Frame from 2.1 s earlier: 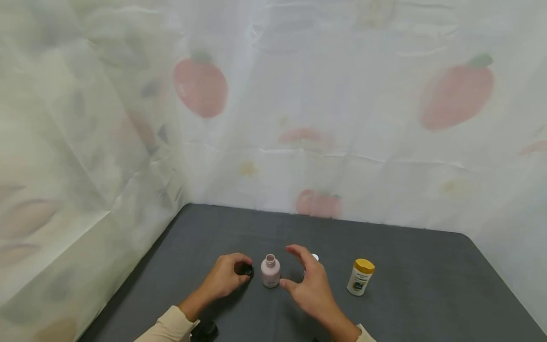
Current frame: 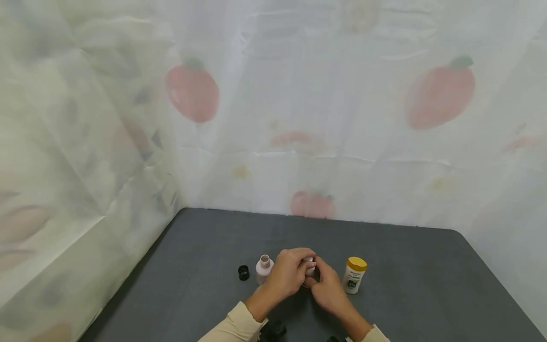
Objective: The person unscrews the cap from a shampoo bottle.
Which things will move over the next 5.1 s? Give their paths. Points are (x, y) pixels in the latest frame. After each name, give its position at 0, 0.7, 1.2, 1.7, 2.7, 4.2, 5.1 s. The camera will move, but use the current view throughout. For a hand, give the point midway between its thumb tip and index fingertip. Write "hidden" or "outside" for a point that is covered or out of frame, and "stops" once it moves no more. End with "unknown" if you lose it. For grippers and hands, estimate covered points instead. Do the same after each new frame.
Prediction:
small white bottle: (310, 271) (311, 281) (312, 280) (319, 278) (322, 278) (326, 280) (326, 288)
small white cap: (309, 259) (305, 268) (305, 266) (311, 267) (308, 268) (314, 273) (317, 278)
left hand: (311, 261) (307, 268) (307, 265) (308, 263) (311, 271) (313, 276) (316, 277)
right hand: (298, 271) (297, 276) (297, 282) (301, 275) (307, 282) (312, 284) (313, 288)

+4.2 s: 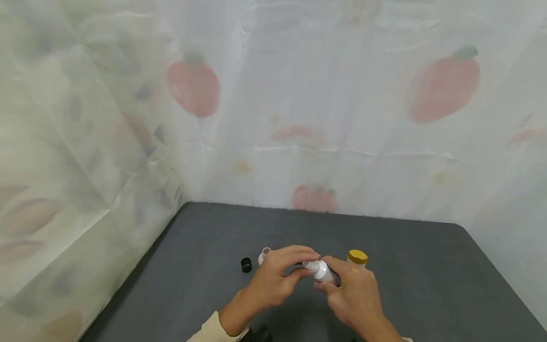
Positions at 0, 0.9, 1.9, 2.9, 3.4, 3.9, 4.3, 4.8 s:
small white bottle: (325, 274) (325, 280) (331, 281) stops
small white cap: (313, 266) (316, 271) (319, 273) (315, 271) (316, 272) (316, 274) (318, 276) (314, 273)
right hand: (312, 277) (313, 280) (318, 283) (318, 286) stops

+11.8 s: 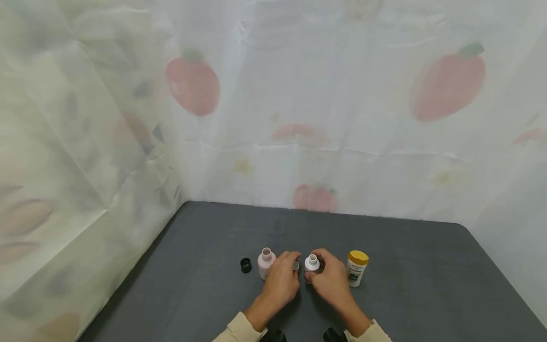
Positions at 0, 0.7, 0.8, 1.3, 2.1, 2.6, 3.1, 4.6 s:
white shampoo bottle with printed label: (355, 273) (355, 273) (355, 273) (355, 273) (355, 273) (370, 273) (364, 274) (358, 275)
yellow cap: (358, 257) (358, 257) (358, 257) (358, 257) (358, 257) (368, 259) (362, 254) (340, 255)
left hand: (292, 265) (292, 267) (292, 268) (294, 266) (349, 260) (366, 262) (365, 256) (355, 253)
right hand: (302, 267) (303, 265) (303, 265) (308, 262) (360, 272) (356, 267) (349, 268) (338, 272)

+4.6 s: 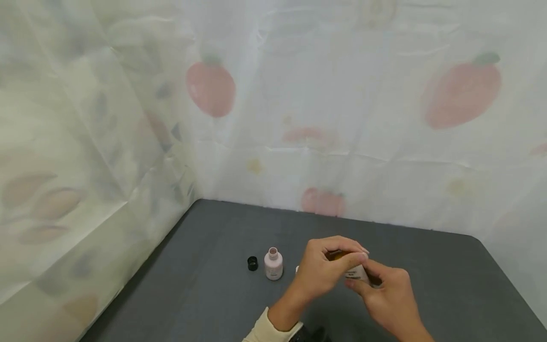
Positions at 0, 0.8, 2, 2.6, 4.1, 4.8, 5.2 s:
white shampoo bottle with printed label: (357, 275) (355, 277) (357, 280) (361, 283) (361, 290) (366, 293) (366, 294)
yellow cap: (344, 256) (348, 270) (346, 264) (353, 264) (350, 268) (353, 276) (352, 278)
left hand: (357, 255) (350, 262) (344, 264) (345, 267) (354, 273) (353, 281) (355, 283)
right hand: (341, 273) (340, 277) (340, 281) (343, 282) (345, 289) stops

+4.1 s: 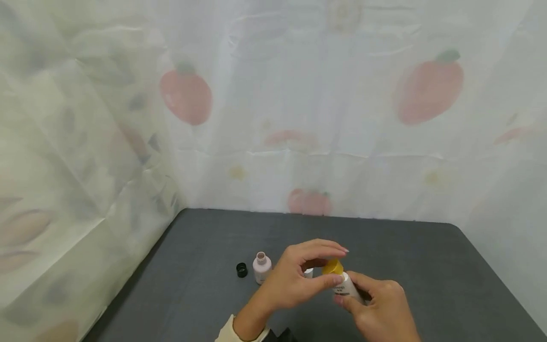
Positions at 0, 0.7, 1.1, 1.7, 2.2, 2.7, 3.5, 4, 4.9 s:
white shampoo bottle with printed label: (346, 288) (351, 290) (351, 292) (351, 291) (350, 291) (348, 294) (348, 298) (350, 300) (347, 295)
yellow cap: (333, 268) (337, 275) (336, 278) (335, 275) (335, 279) (335, 279) (332, 281) (334, 283) (324, 275)
left hand: (337, 272) (336, 280) (338, 282) (336, 279) (335, 285) (338, 287) (334, 288) (337, 290) (328, 284)
right hand: (330, 289) (333, 291) (331, 292) (332, 290) (331, 295) (328, 298) (328, 302) (330, 305) (328, 300)

